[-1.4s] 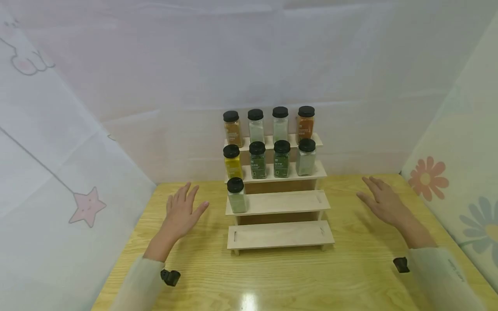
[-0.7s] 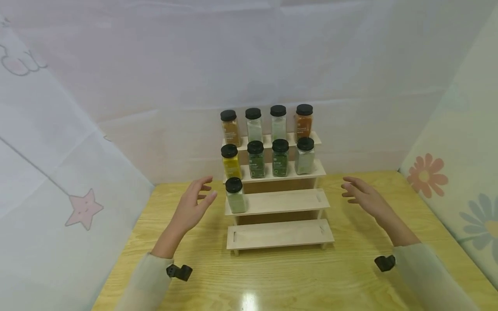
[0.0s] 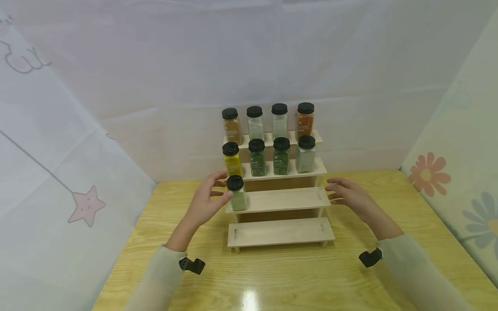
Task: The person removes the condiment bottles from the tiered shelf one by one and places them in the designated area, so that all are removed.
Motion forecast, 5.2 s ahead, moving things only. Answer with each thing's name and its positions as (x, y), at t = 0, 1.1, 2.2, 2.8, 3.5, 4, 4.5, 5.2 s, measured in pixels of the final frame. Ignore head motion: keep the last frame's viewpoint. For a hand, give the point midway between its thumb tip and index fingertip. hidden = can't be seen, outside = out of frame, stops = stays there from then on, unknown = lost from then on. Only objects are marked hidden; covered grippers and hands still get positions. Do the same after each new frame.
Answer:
pale green spice jar with black lid: (237, 194) (237, 194) (234, 195) (217, 199) (203, 200) (210, 204) (211, 208) (212, 209)
left hand: (223, 182) (231, 185) (230, 185) (212, 190) (197, 192) (204, 196) (206, 200) (206, 201)
right hand: (323, 183) (315, 188) stops

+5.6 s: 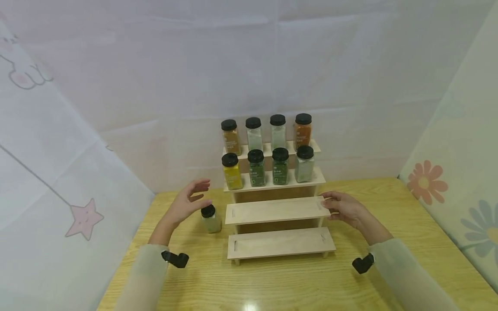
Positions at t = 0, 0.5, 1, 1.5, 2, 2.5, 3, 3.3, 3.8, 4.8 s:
yellow spice jar with black lid: (232, 171) (232, 171) (232, 171) (232, 171) (232, 171) (225, 173) (209, 180) (202, 185) (192, 191) (182, 205)
left hand: (204, 190) (214, 167) (222, 163) (226, 162) (227, 163) (220, 165) (203, 173) (195, 178) (185, 185) (175, 198)

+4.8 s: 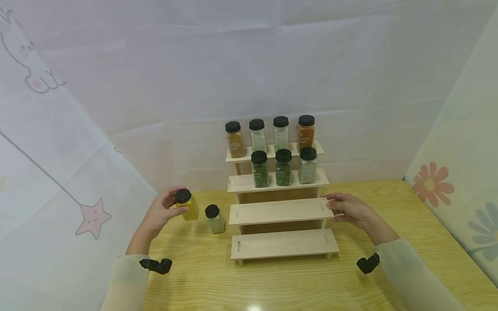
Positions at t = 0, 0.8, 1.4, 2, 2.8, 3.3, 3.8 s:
yellow spice jar with black lid: (187, 205) (190, 215) (192, 220) stops
left hand: (180, 198) (183, 209) (185, 214) (186, 216) (186, 216) (183, 200) (196, 184)

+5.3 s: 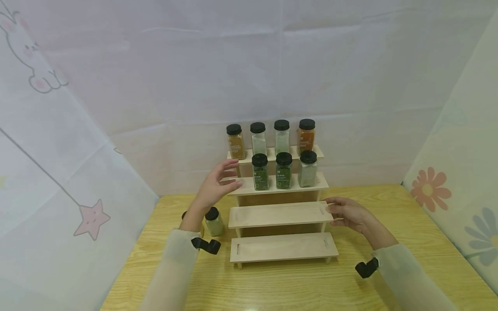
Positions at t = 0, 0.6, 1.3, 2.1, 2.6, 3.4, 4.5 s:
dark green herb jar with black lid: (261, 172) (261, 172) (261, 172) (261, 172) (257, 173) (233, 177) (200, 188)
left hand: (233, 171) (244, 168) (251, 166) (257, 164) (253, 165) (229, 170) (193, 181)

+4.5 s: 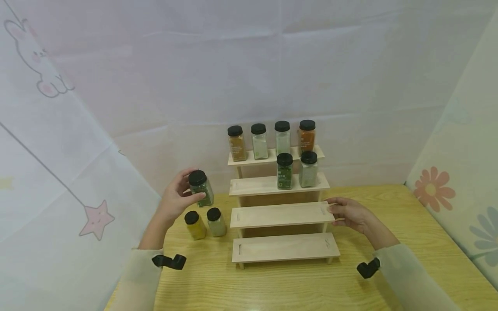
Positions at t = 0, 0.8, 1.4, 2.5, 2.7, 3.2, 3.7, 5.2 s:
dark green herb jar with black lid: (202, 188) (179, 195) (168, 204) (169, 218) (171, 221) (173, 225) (175, 227) (176, 229)
left hand: (195, 181) (172, 188) (160, 197) (162, 213) (164, 216) (166, 219) (168, 221) (168, 207)

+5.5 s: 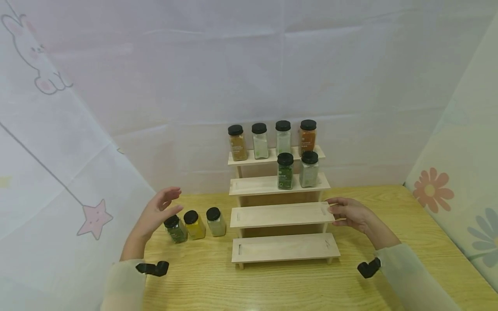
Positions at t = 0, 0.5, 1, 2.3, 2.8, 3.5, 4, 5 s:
left hand: (175, 197) (190, 189) (205, 184) (238, 173) (250, 170) (267, 166) (272, 164) (280, 164)

